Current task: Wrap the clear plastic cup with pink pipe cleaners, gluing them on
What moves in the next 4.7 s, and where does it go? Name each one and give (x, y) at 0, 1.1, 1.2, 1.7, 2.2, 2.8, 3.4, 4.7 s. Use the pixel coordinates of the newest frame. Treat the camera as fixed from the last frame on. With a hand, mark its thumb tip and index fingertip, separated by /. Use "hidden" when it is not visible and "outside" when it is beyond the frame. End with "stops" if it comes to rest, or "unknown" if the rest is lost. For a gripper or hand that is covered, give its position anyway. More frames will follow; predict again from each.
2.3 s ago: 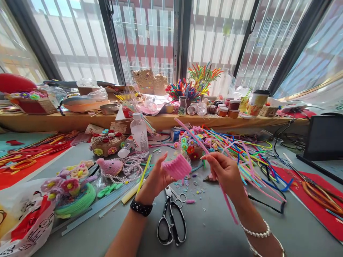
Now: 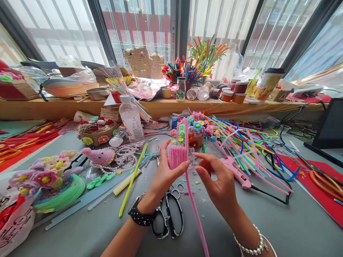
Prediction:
clear plastic cup partly covered in pink pipe cleaners: (180, 157) (191, 166) (191, 166) (192, 167) (191, 166) stops
long pink pipe cleaner: (190, 189) (189, 205) (189, 205) (195, 205) (196, 208) (197, 209) (198, 210) (202, 213)
left hand: (190, 160)/(170, 140) (204, 173)/(185, 148) (205, 173)/(186, 148) (205, 173)/(183, 148) (204, 168)/(183, 149) (204, 174)/(183, 148) (205, 171)/(181, 146) (203, 168)/(180, 145)
right hand: (195, 167)/(192, 156) (208, 156)/(211, 159) (206, 158)/(208, 160) (210, 153)/(203, 150) (202, 157)/(202, 155) (205, 155)/(203, 158) (205, 158)/(203, 152) (202, 163)/(196, 157)

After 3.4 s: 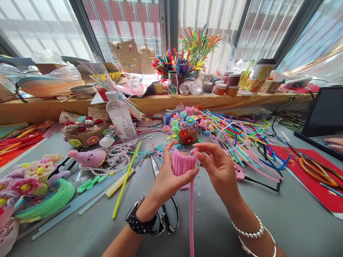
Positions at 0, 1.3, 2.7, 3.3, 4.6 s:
clear plastic cup partly covered in pink pipe cleaners: (184, 161) (182, 161) (180, 162) (183, 168) (181, 167)
long pink pipe cleaner: (192, 206) (196, 208) (192, 213) (184, 220) (177, 221)
left hand: (198, 167)/(174, 143) (195, 164)/(173, 142) (196, 172)/(173, 136) (193, 184)/(177, 137) (192, 179)/(181, 145)
right hand: (197, 154)/(195, 148) (195, 159)/(187, 153) (191, 166)/(189, 156) (198, 176)/(194, 172) (192, 168)/(194, 173)

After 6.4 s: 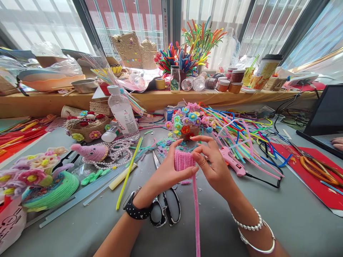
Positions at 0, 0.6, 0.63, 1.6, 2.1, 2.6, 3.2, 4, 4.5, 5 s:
clear plastic cup partly covered in pink pipe cleaners: (185, 161) (172, 148) (173, 148) (178, 148) (182, 147) (191, 156) (161, 137) (163, 138) (183, 146) (185, 149)
long pink pipe cleaner: (196, 207) (199, 164) (199, 164) (205, 154) (215, 136) (222, 117) (155, 109) (167, 105) (204, 113) (208, 118)
pink hot glue gun: (233, 161) (233, 161) (233, 161) (233, 161) (233, 161) (226, 157) (221, 155) (225, 140) (223, 135) (224, 136)
left hand: (198, 167)/(183, 142) (183, 148)/(164, 133) (184, 148)/(165, 134) (176, 144)/(171, 139) (178, 145)/(174, 136) (188, 150)/(186, 145) (152, 136)/(156, 130) (154, 136)/(156, 129) (176, 143)/(173, 141) (182, 145)/(173, 141)
right hand: (194, 154)/(192, 160) (181, 170)/(189, 139) (180, 169)/(188, 139) (195, 158)/(194, 139) (206, 144)/(200, 144) (211, 141)/(207, 136) (219, 159)/(231, 166) (224, 148)/(230, 143) (214, 145)/(228, 138) (215, 146)/(231, 140)

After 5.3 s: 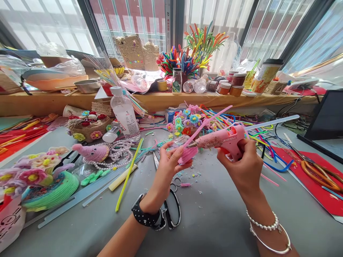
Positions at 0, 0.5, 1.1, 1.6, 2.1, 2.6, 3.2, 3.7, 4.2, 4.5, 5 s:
clear plastic cup partly covered in pink pipe cleaners: (186, 151) (185, 152) (185, 151) (185, 151) (185, 150) (185, 150) (185, 150) (184, 150) (185, 149) (184, 149) (173, 140)
long pink pipe cleaner: (206, 122) (207, 122) (206, 122) (206, 122) (205, 123) (205, 122) (205, 122) (205, 123) (206, 122) (206, 121) (188, 112)
pink hot glue gun: (227, 138) (228, 139) (229, 138) (231, 138) (232, 138) (233, 137) (234, 137) (235, 137) (242, 135) (242, 135) (221, 155)
left hand: (183, 147)/(174, 143) (183, 147)/(173, 144) (183, 146)/(173, 144) (182, 146)/(174, 143) (182, 147)/(173, 143) (182, 146)/(173, 143) (182, 146)/(173, 143) (182, 147)/(172, 143) (181, 145)/(172, 142) (181, 145)/(172, 142) (166, 140)/(162, 138)
right hand: (218, 149)/(233, 145) (221, 150)/(235, 147) (224, 150)/(238, 147) (226, 149)/(239, 145) (227, 149)/(239, 146) (228, 149)/(240, 146) (230, 148)/(241, 146) (231, 148)/(243, 147) (230, 145)/(248, 144) (230, 144)/(247, 144) (221, 160)/(218, 161)

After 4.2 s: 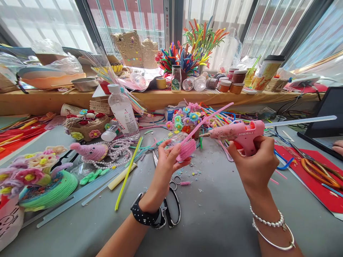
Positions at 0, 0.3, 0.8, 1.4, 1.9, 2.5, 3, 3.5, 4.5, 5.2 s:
clear plastic cup partly covered in pink pipe cleaners: (184, 147) (184, 147) (173, 138) (193, 153) stops
long pink pipe cleaner: (206, 120) (206, 119) (188, 110) (240, 133) (265, 142) (264, 152) (264, 155) (263, 155) (263, 153) (263, 153)
pink hot glue gun: (242, 133) (242, 133) (221, 153) (218, 158) stops
left hand: (181, 144)/(172, 141) (180, 144)/(172, 140) (165, 139)/(161, 136) (190, 151)/(182, 142) (193, 154)/(186, 146) (190, 152)/(186, 146) (190, 151)/(186, 146) stops
right hand: (230, 143)/(248, 142) (230, 142)/(248, 142) (221, 158)/(218, 159) (226, 143)/(216, 136) (223, 146)/(221, 147) (221, 149)/(222, 148) (220, 151)/(221, 148) (220, 150)/(220, 149) stops

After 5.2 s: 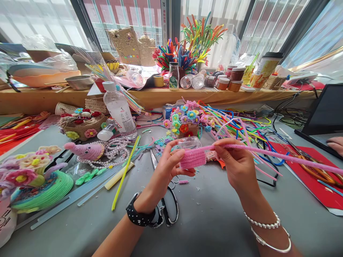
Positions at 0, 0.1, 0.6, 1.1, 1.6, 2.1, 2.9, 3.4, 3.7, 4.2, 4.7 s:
clear plastic cup partly covered in pink pipe cleaners: (191, 153) (191, 153) (190, 151) (191, 151) (192, 155) (192, 157) (193, 155) (193, 157) (188, 153) (180, 162) (186, 146)
long pink pipe cleaner: (260, 151) (260, 151) (260, 146) (250, 143) (247, 144) (247, 145) (248, 145) (255, 149) (256, 158) (210, 211) (175, 210)
left hand: (186, 151)/(182, 142) (186, 151)/(182, 142) (188, 153)/(179, 138) (193, 165)/(177, 137) (196, 177)/(178, 140) (196, 179)/(177, 142) (188, 157)/(185, 142) (183, 150)/(188, 144) (189, 154)/(190, 144) (174, 148)/(190, 149) (177, 146)/(190, 141)
right hand: (216, 148)/(215, 147) (216, 148)/(215, 147) (218, 147)/(215, 147) (216, 152)/(217, 151) (215, 158)/(217, 156) (214, 158)/(217, 157) (211, 152)/(214, 156) (213, 151)/(215, 155) (209, 155)/(213, 157) (187, 177)/(188, 145) (187, 161)/(198, 149)

